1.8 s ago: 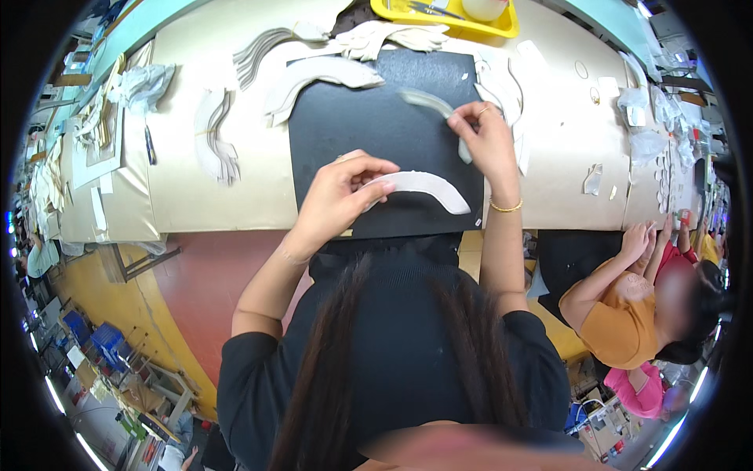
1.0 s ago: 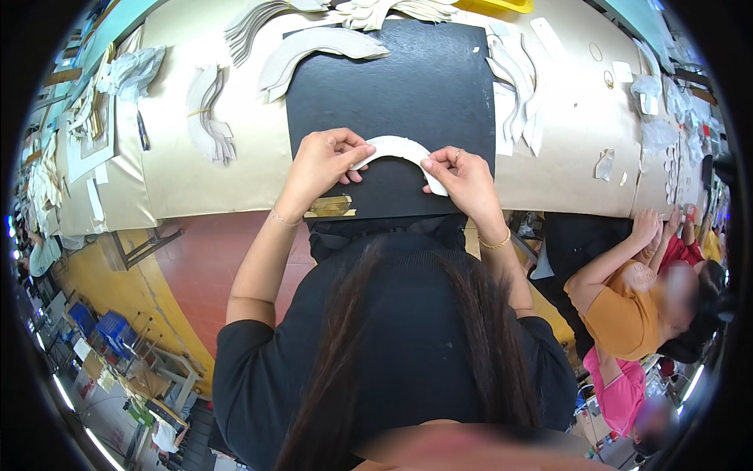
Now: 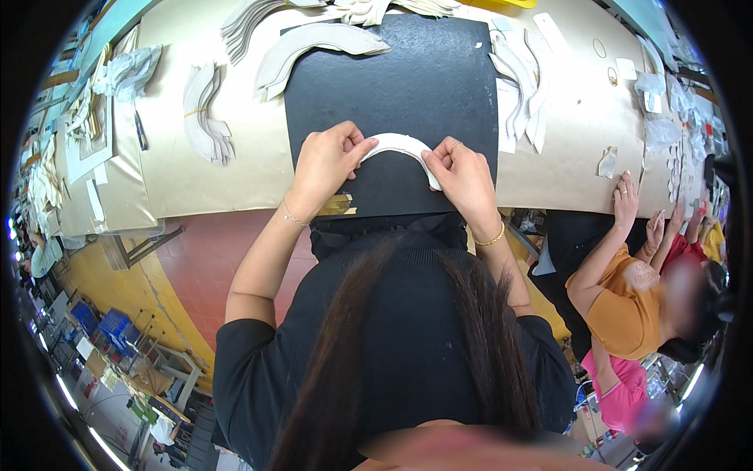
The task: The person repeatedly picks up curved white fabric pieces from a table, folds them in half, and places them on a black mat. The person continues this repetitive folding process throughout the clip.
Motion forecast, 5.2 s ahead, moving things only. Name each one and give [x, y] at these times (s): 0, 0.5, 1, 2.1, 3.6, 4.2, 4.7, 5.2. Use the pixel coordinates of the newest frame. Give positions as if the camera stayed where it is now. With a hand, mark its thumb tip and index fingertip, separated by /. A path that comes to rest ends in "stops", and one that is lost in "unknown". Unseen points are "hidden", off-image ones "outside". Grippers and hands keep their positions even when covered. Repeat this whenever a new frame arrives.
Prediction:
curved beige fabric piece: [398, 138] [398, 138] [398, 138] [398, 138] [398, 138] [398, 138] [372, 113] [361, 117]
curved white strip: [398, 145] [395, 144] [389, 144] [400, 140] [400, 114] [400, 114] [380, 115] [372, 134]
left hand: [375, 141]/[360, 152] [369, 146]/[355, 154] [352, 153]/[340, 162] [414, 190]/[433, 163] [415, 154]/[410, 110] [401, 145]/[386, 103] [358, 140]/[348, 119] [352, 144]/[349, 137]
right hand: [424, 154]/[435, 164] [424, 154]/[436, 162] [424, 153]/[437, 162] [441, 171]/[449, 169] [420, 120]/[411, 79] [434, 165]/[448, 115] [412, 130]/[411, 101] [398, 126]/[388, 103]

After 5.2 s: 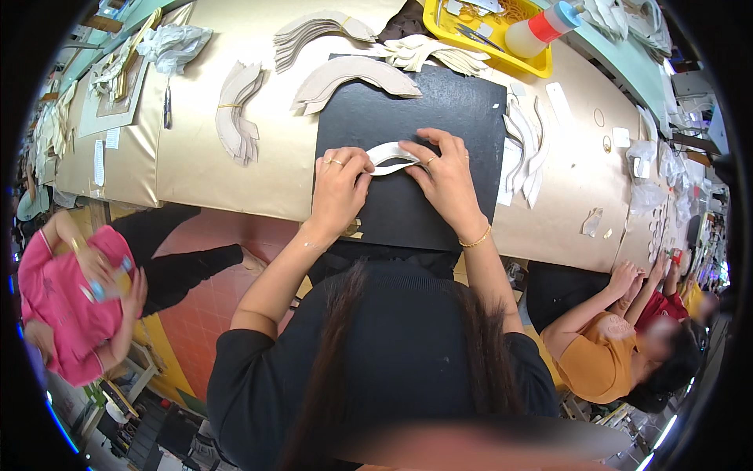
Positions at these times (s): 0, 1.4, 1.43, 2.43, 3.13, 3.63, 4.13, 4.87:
curved beige fabric piece: hidden [402, 131] [403, 150] [402, 162] stops
curved white strip: hidden [530, 154] [528, 154] [404, 169] [405, 168] [402, 168] [406, 168] [441, 200]
left hand: [367, 175]/[367, 167] [384, 142]/[383, 131] [393, 154]/[393, 142] [380, 164]/[368, 174] [381, 165]/[366, 176] [363, 170]/[342, 181] [408, 210]/[424, 187] [374, 192]/[383, 160]
right hand: [412, 166]/[408, 143] [538, 166]/[533, 162] [536, 166]/[530, 162] [431, 177]/[436, 182] [431, 177]/[437, 184] [432, 179]/[443, 185] [440, 201]/[446, 200] [371, 194]/[386, 150]

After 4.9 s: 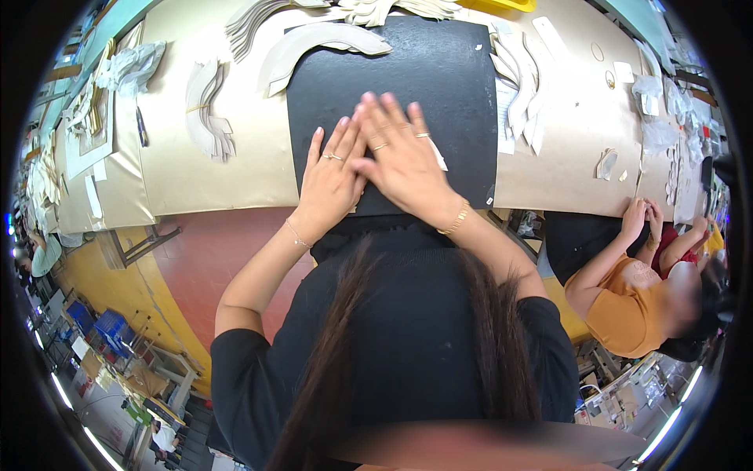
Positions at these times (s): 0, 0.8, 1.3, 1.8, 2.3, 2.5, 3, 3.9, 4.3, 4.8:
curved beige fabric piece: [433, 151] [433, 151] [381, 126] [382, 127] [379, 130] [378, 130] [385, 126] [536, 87] hidden hidden
curved white strip: [437, 158] [437, 158] [382, 132] [382, 133] [378, 134] [377, 134] [375, 136] hidden hidden hidden
curved beige fabric piece: hidden hidden hidden hidden hidden hidden [313, 35] [318, 35] [357, 69] [391, 107]
curved white strip: hidden hidden hidden hidden hidden hidden hidden hidden [478, 137] [413, 161]
left hand: [363, 161]/[366, 125] [363, 149]/[354, 118] [364, 147]/[357, 129] [364, 146]/[356, 130] [362, 148]/[350, 116] [362, 146]/[345, 109] [362, 147]/[344, 104] [300, 54]/[288, 40] [342, 85]/[336, 68] [403, 169]/[400, 162]
right hand: [359, 163]/[367, 114] [429, 158]/[435, 128] [403, 142]/[405, 122] [403, 139]/[412, 126] [404, 143]/[414, 130] [406, 146]/[418, 138] [418, 151]/[431, 143] [547, 107]/[555, 107] [492, 146]/[487, 140] [423, 163]/[422, 149]

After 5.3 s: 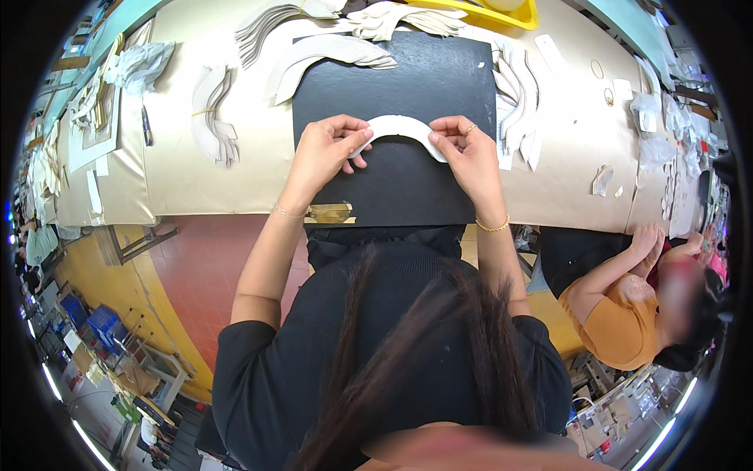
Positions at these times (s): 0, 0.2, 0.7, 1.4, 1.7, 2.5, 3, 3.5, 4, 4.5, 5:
left hand: [369, 130]/[368, 132] [370, 124]/[364, 130] [372, 125]/[363, 134] [373, 126]/[362, 135] [374, 126]/[363, 135] [354, 136]/[345, 144] [348, 135]/[329, 144] [401, 171]/[408, 144] [418, 172]/[434, 149] [381, 135]/[383, 118] [381, 132]/[380, 119]
right hand: [431, 135]/[433, 127] [431, 129]/[433, 122] [431, 131]/[432, 124] [430, 131]/[431, 124] [430, 131]/[431, 124] [428, 131]/[430, 124] [427, 133]/[430, 125] [446, 147]/[448, 135] [452, 156]/[454, 148] [428, 135]/[428, 118] [465, 130]/[468, 116]

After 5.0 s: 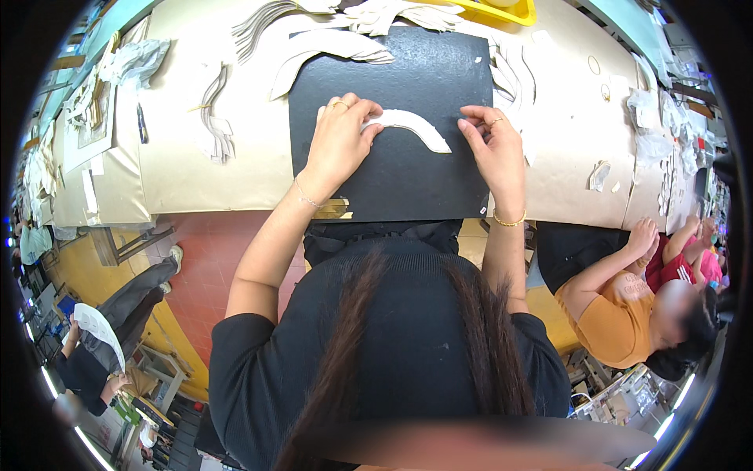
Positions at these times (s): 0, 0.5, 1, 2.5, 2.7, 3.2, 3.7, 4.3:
curved beige fabric piece: [400, 117] [390, 115] [392, 116] [389, 130] [388, 129] [385, 132] [381, 101] [373, 103]
curved white strip: [400, 121] [390, 121] [393, 122] [376, 163] [381, 164] [383, 163] [392, 165] [388, 160]
left hand: [377, 128]/[376, 114] [377, 126]/[376, 108] [380, 130]/[381, 117] [357, 173]/[351, 168] [362, 177]/[360, 170] [367, 179]/[366, 168] [384, 169]/[381, 159] [375, 165]/[377, 147]
right hand: [462, 125]/[464, 111] [400, 124]/[404, 111] [400, 124]/[403, 112] [406, 130]/[416, 116] [405, 139]/[415, 127] [402, 146]/[407, 126] [405, 102]/[393, 85] [384, 137]/[392, 89]

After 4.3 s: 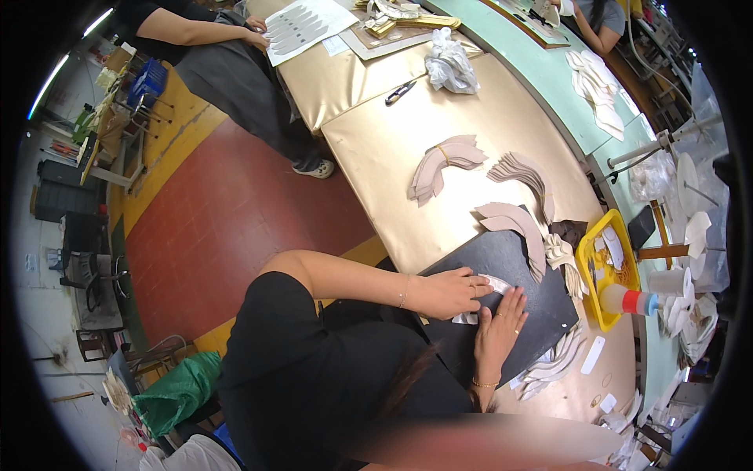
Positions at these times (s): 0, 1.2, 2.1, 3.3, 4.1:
curved beige fabric piece: [500, 285] [510, 281] [510, 279] [518, 315] [508, 285]
curved white strip: [466, 318] [473, 342] hidden [470, 335] [466, 319]
left hand: [457, 311]/[470, 305] [481, 321]/[488, 314] [478, 310]/[490, 302] [462, 307]/[469, 297] [455, 305]/[467, 294]
right hand: [482, 306]/[513, 289] [497, 312]/[521, 296] [492, 304]/[521, 286] [478, 295]/[494, 269] [506, 303]/[526, 291]

